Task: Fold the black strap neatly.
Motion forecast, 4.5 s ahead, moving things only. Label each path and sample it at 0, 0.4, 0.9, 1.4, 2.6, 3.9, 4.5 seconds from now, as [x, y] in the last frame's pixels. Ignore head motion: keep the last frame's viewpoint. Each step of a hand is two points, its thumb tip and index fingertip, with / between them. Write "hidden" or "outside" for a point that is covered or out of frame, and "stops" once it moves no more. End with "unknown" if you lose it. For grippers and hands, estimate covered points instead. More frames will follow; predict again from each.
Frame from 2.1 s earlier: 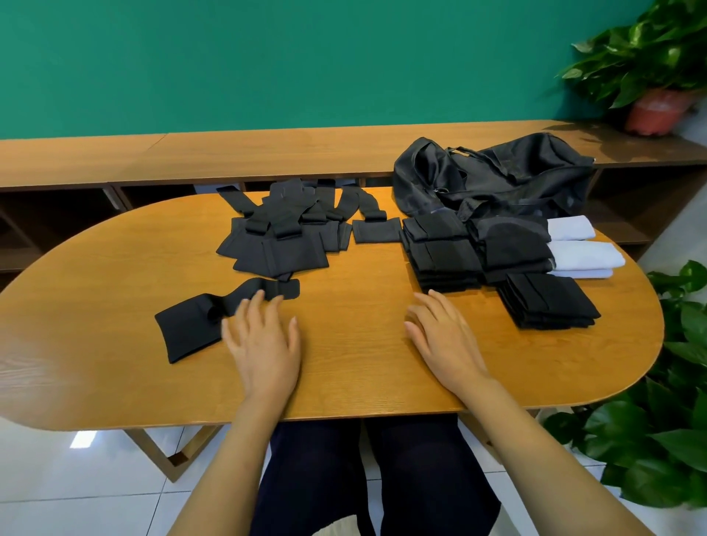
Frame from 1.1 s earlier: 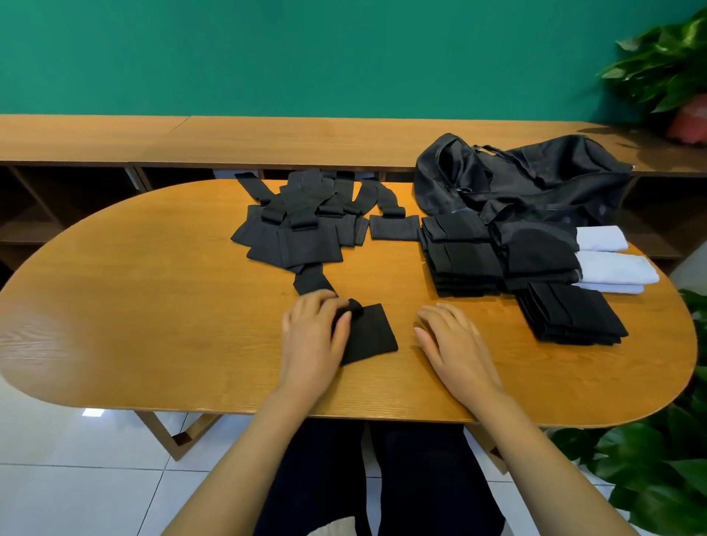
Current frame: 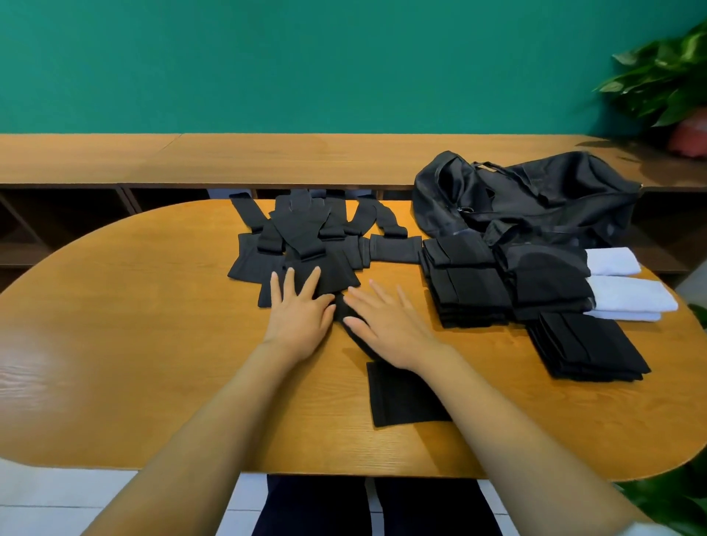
black wrist wrap with strap: [398, 381] [400, 391] [401, 369] [400, 368] [378, 339] [376, 335] [373, 345]
black wrist wrap with strap: [320, 269] [293, 269] [259, 292] stops
pile of black wrist wraps: [294, 243] [283, 243] [262, 257] stops
left hand: [334, 302]/[333, 290] [300, 308]/[300, 295] [263, 325]/[267, 323] [353, 346]/[359, 338] [360, 362]/[363, 357] [344, 351]/[336, 300] [368, 376]/[359, 334]
right hand: [346, 316]/[343, 294] [356, 335]/[359, 318] [359, 303]/[378, 284] [387, 329]/[389, 314] [389, 372]/[391, 346] [405, 346]/[408, 309] [396, 349]/[400, 323]

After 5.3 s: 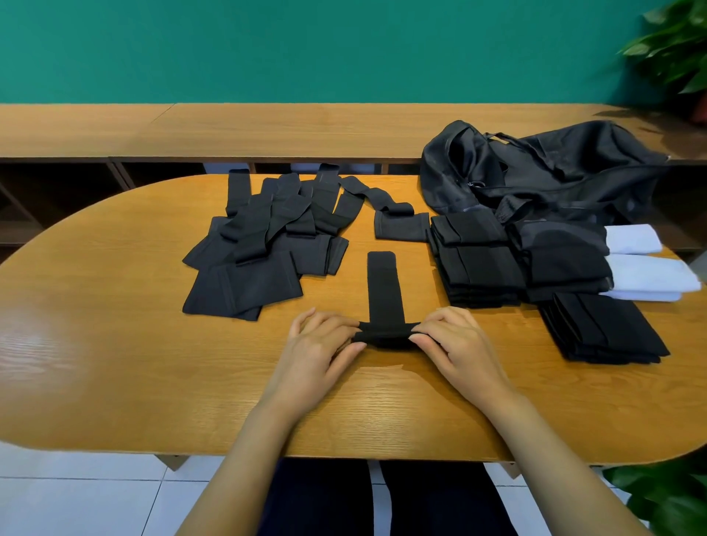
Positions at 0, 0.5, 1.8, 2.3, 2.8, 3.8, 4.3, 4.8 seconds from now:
black wrist wrap with strap: [387, 329] [384, 330] [382, 341] [377, 330] [375, 332] [363, 310] [362, 314] [592, 286]
left hand: [362, 341]/[363, 333] [343, 324]/[344, 337] [372, 329]/[377, 299] [367, 354]/[370, 324] [370, 360]/[357, 322] [350, 350]/[345, 308] [342, 339]/[347, 323] [327, 326]/[320, 293]
right hand: [416, 331]/[410, 330] [406, 341]/[405, 324] [398, 343]/[389, 318] [393, 364]/[394, 323] [412, 336]/[404, 329] [372, 342]/[365, 321] [348, 369]/[362, 348] [575, 330]/[583, 314]

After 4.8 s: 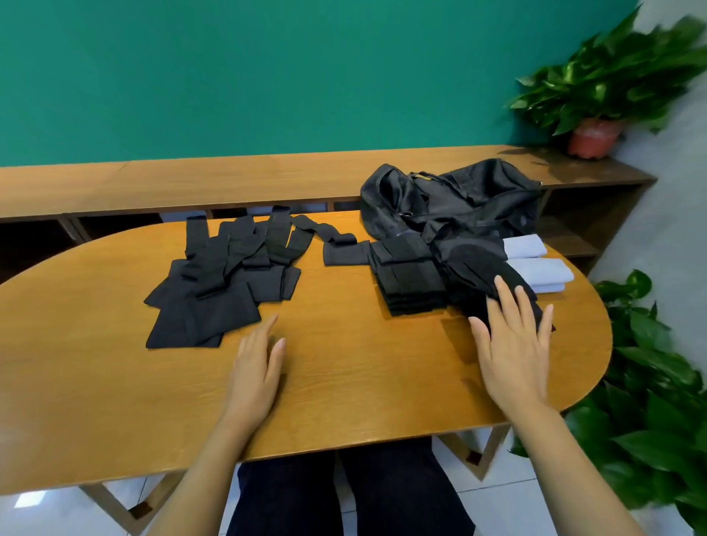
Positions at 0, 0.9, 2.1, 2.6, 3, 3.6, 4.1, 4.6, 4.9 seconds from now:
black wrist wrap with strap: [488, 282] [511, 303] stops
black wrist wrap with strap: [346, 250] [346, 250] [346, 250] [334, 262] [333, 316] [341, 343] [352, 348] [348, 332] [349, 332]
black wrist wrap with strap: [298, 243] [298, 243] [298, 243] [298, 243] [298, 243] [298, 243] [314, 268] [303, 241] [306, 251]
left hand: [283, 340]/[275, 314] [283, 340]/[286, 326] [293, 307]/[288, 290] [286, 305]/[286, 287] [285, 307]/[286, 288] [293, 312]/[298, 309] [311, 253]/[319, 241] [288, 231]/[291, 230] [298, 250]/[289, 226]
right hand: [474, 314]/[486, 304] [478, 335]/[484, 313] [309, 275]/[322, 250] [304, 288]/[319, 273] [301, 352]/[314, 339] [326, 316]/[325, 299] [331, 253]/[331, 241] [345, 240]/[337, 236] [349, 252]/[336, 222]

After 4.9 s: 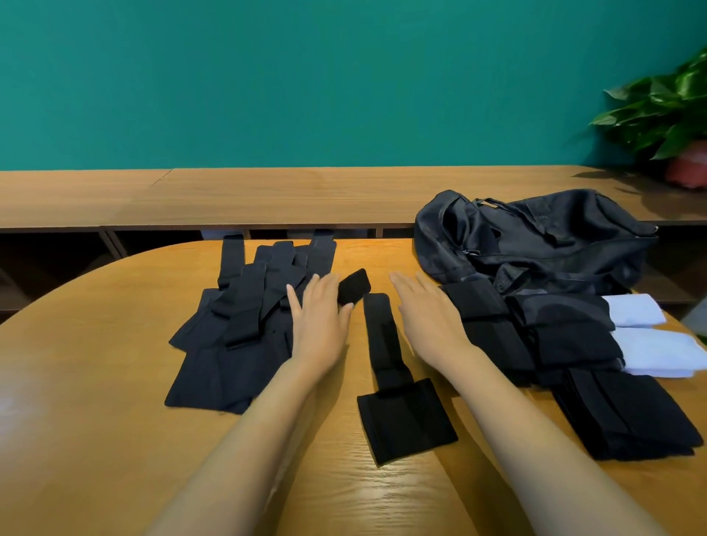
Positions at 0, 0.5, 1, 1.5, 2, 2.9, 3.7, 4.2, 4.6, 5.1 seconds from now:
black wrist wrap with strap: [403, 409] [399, 410] [389, 448] [401, 468] [397, 456] [398, 470] [405, 480] [401, 471] [404, 487] [391, 477]
left hand: [346, 299]/[336, 268] [399, 455]/[390, 419] [370, 489]/[368, 474] [378, 506]/[372, 472] [358, 477]/[336, 415] [390, 525]/[381, 470] [365, 492]/[353, 485] [368, 495]/[350, 432] [361, 468]/[361, 424] [377, 449]/[385, 415]
right hand: [407, 305]/[394, 267] [423, 434]/[416, 419] [410, 516]/[407, 466] [439, 491]/[429, 468] [444, 484]/[452, 435] outside/[402, 468] [428, 517]/[426, 465] [443, 488]/[443, 441] [439, 475]/[438, 433] [415, 497]/[400, 445]

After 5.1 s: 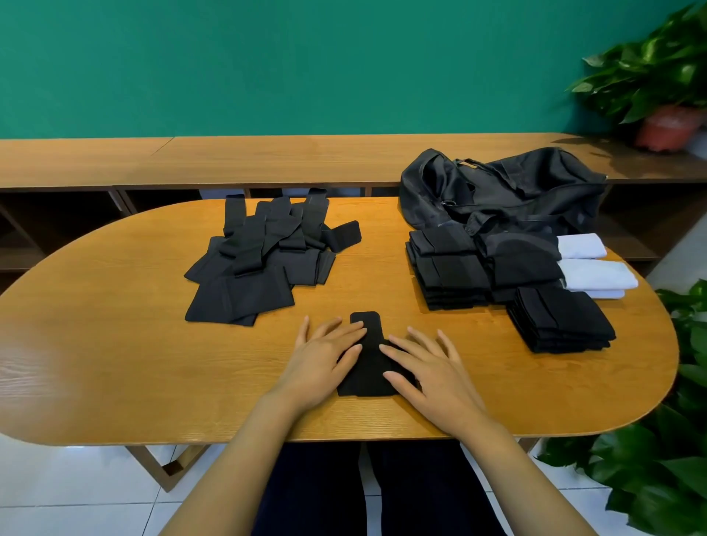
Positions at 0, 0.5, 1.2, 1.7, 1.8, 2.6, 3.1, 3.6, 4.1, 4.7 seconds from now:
black wrist wrap with strap: [370, 362] [371, 358] [373, 360] [377, 355] [378, 352] [410, 349] [484, 331] stops
black wrist wrap with strap: [257, 288] [257, 288] [257, 288] [257, 288] [257, 288] [257, 288] [257, 288] [257, 288] [257, 288] [296, 297]
left hand: [359, 342]/[367, 322] [371, 383]/[369, 355] [350, 362]/[346, 367] [338, 353]/[332, 320] [336, 356]/[333, 321] [342, 356]/[352, 338] [343, 357]/[351, 340] [342, 356]/[349, 341] [307, 335]/[295, 320] [297, 341]/[306, 309]
right hand: [387, 369]/[378, 342] [383, 383]/[381, 352] [393, 367]/[393, 345] [410, 351]/[413, 319] [412, 350]/[415, 315] [402, 362]/[408, 361] [456, 344]/[471, 328] [413, 340]/[418, 332] [383, 340]/[382, 326] [386, 338]/[385, 326]

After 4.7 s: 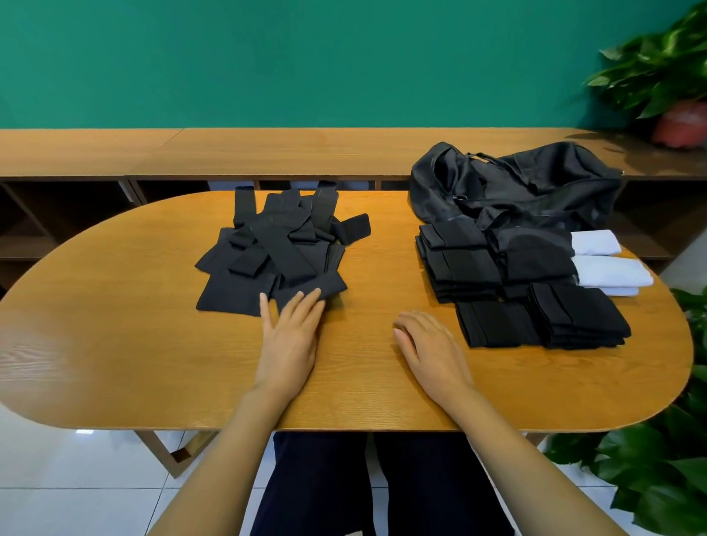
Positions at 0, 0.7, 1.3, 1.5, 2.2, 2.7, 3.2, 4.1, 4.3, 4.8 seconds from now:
black wrist wrap with strap: [307, 287] [387, 344] [385, 346] [388, 346] [383, 332] [374, 333] [371, 324] [367, 333] [366, 332] [374, 333]
left hand: [307, 332]/[316, 301] [360, 347]/[370, 341] [366, 303]/[372, 301] [374, 310]/[374, 288] [365, 353]/[368, 345] [353, 336]/[353, 334] [349, 335]/[340, 341] [342, 341]/[344, 321] [354, 344]/[353, 325] [369, 357]/[366, 333]
right hand: [396, 331]/[395, 319] [415, 318]/[406, 309] [412, 328]/[404, 327] [413, 327]/[406, 327] [401, 332]/[396, 325] [395, 342]/[389, 330] [397, 333]/[399, 325] [393, 332]/[395, 313] [382, 345]/[371, 325] [380, 353]/[378, 333]

